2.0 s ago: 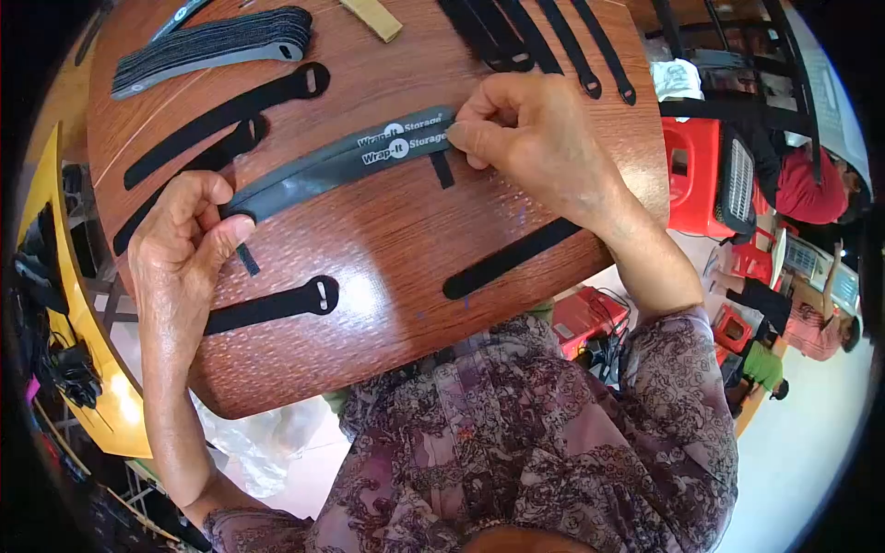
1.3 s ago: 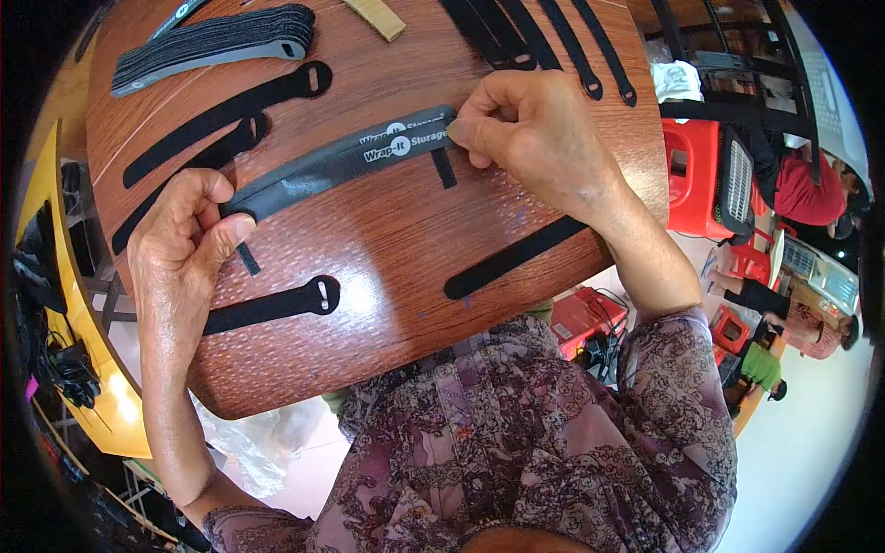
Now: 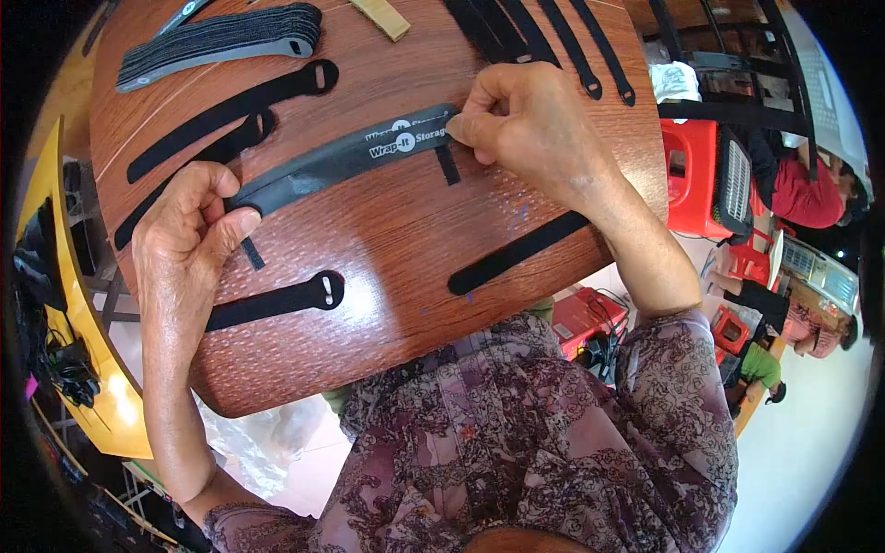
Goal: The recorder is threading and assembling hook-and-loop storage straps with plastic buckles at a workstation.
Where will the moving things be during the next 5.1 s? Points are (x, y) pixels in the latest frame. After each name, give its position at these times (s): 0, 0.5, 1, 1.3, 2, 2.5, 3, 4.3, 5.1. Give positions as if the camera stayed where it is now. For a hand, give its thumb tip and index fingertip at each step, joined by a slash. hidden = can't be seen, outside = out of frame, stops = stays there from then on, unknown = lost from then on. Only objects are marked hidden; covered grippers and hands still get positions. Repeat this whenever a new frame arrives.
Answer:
grey and black Wrap-It strap: (343, 163) (339, 157) (331, 155) (315, 159) stops
grey and black Wrap-It strap: (536, 241) (536, 241) (536, 241) (536, 241) (536, 241) (536, 241) (529, 210) (491, 258) (422, 242)
left hand: (254, 218)/(229, 197) (270, 230)/(237, 176) (407, 264)/(387, 148) (407, 264)/(385, 146) outside outside (521, 350)/(535, 341) (419, 388)/(401, 357) (299, 325)/(301, 316)
right hand: (464, 122)/(477, 128) (467, 117)/(483, 117) (473, 107)/(486, 108) (439, 166)/(427, 134) (614, 219)/(611, 207) (622, 210)/(621, 199) (603, 185)/(618, 171) (443, 379)/(464, 363) (359, 322)/(385, 301)

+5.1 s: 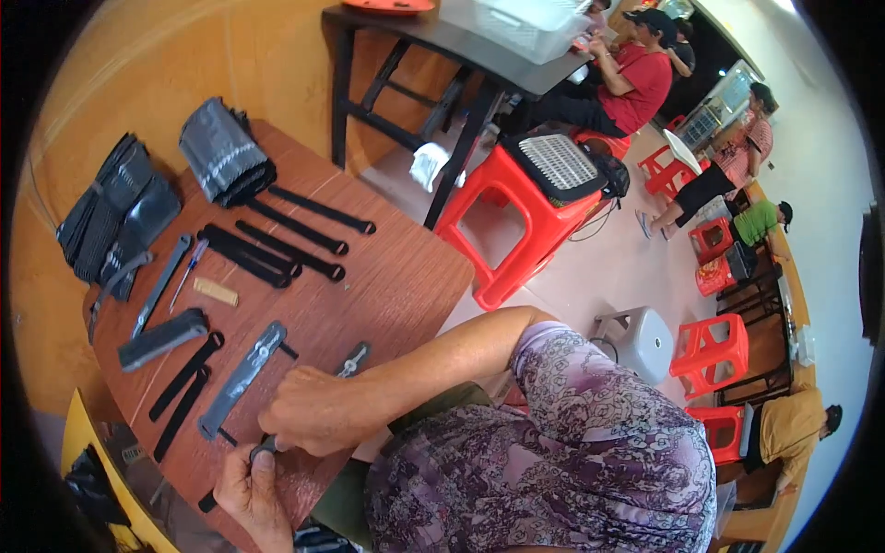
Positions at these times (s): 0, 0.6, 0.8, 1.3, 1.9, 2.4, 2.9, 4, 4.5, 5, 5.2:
grey and black Wrap-It strap: (321, 395) (299, 401) (277, 396) (253, 382) stops
left hand: (260, 456)/(261, 453) (245, 456)/(252, 459) (227, 447)/(231, 452) (203, 448)/(204, 440) (208, 440)/(211, 432) stops
right hand: (288, 444)/(297, 429) (261, 435)/(271, 430) (249, 425)/(265, 424) (225, 417)/(233, 414) (218, 416)/(227, 415) (221, 421)/(232, 420) (220, 419)/(231, 420) (223, 420)/(236, 418) (223, 420)/(235, 418) (232, 423)/(240, 422) (224, 419)/(235, 417)

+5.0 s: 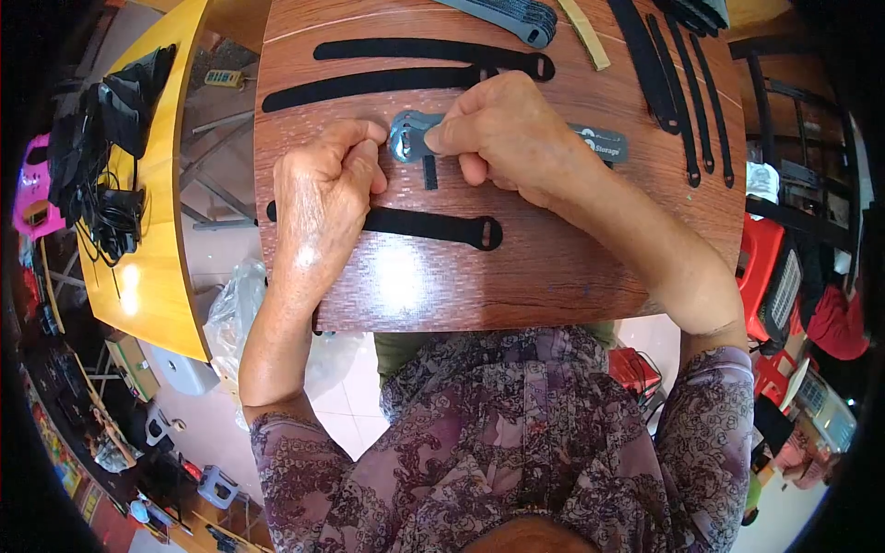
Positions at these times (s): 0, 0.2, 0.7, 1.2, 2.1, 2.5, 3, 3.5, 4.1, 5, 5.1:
grey and black Wrap-It strap: (506, 142) (506, 142) (509, 142) (510, 141) (510, 142) (510, 146) (522, 149) stops
left hand: (367, 145)/(381, 139) (369, 142)/(381, 139) (375, 137)/(382, 139) (387, 138)/(385, 147) (404, 139)/(386, 149) (397, 136)/(372, 148) (397, 132)/(377, 148) (391, 134)/(373, 147) (390, 134)/(374, 149) (397, 133)/(381, 145) (397, 134)/(381, 146)
right hand: (439, 158)/(448, 165) (432, 143)/(448, 155) (433, 147)/(446, 154) (433, 149)/(448, 153) (435, 148)/(448, 155) (430, 145)/(450, 157) (610, 167)/(610, 182) (615, 159)/(615, 173) (619, 164)/(620, 175) (621, 165)/(629, 182) (621, 166)/(629, 184)

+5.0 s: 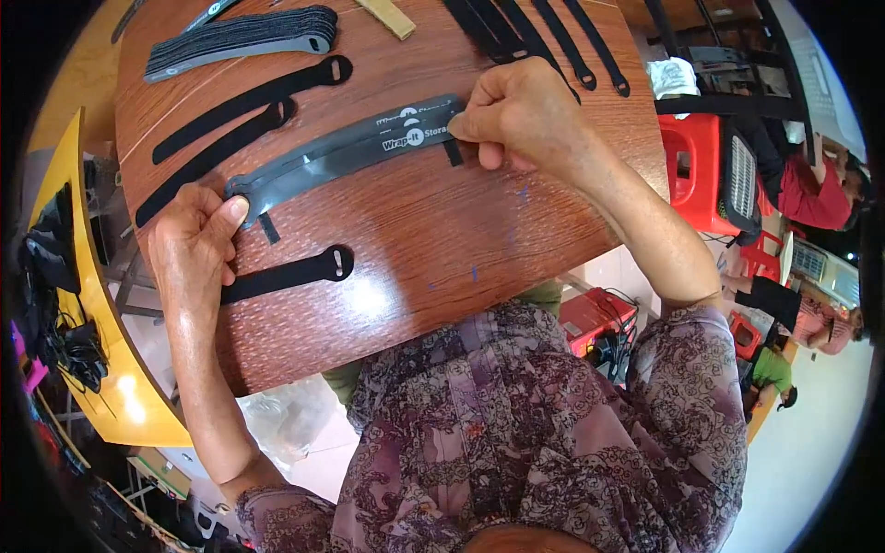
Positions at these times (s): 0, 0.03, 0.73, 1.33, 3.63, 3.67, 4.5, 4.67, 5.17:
grey and black Wrap-It strap: (347, 158) (346, 157) (319, 161) stops
grey and black Wrap-It strap: (268, 281) (268, 281) (268, 281) (237, 269) (322, 179) stops
left hand: (236, 200)/(227, 217) (236, 200)/(227, 217) (221, 252)/(204, 243) (328, 245)/(293, 234) (231, 250)/(232, 224) stops
right hand: (462, 126)/(480, 140) (463, 127)/(482, 141) (458, 125)/(476, 133) (411, 219)/(424, 221) (249, 223)/(271, 231) (249, 222)/(271, 231) (251, 218)/(272, 227) stops

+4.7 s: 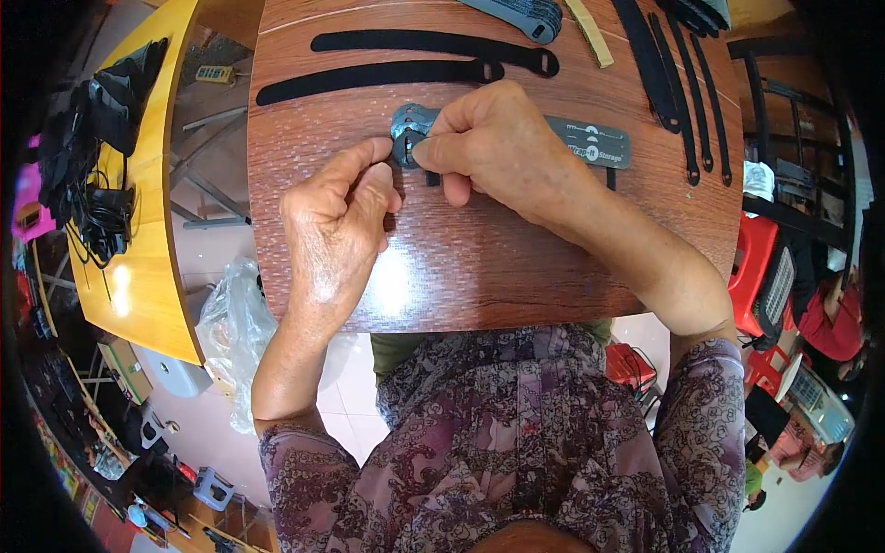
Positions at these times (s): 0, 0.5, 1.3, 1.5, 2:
left hand: (385, 172)/(390, 150) (388, 170)/(395, 150) (387, 166)/(395, 150) (374, 147)/(370, 126) (401, 140)/(382, 141)

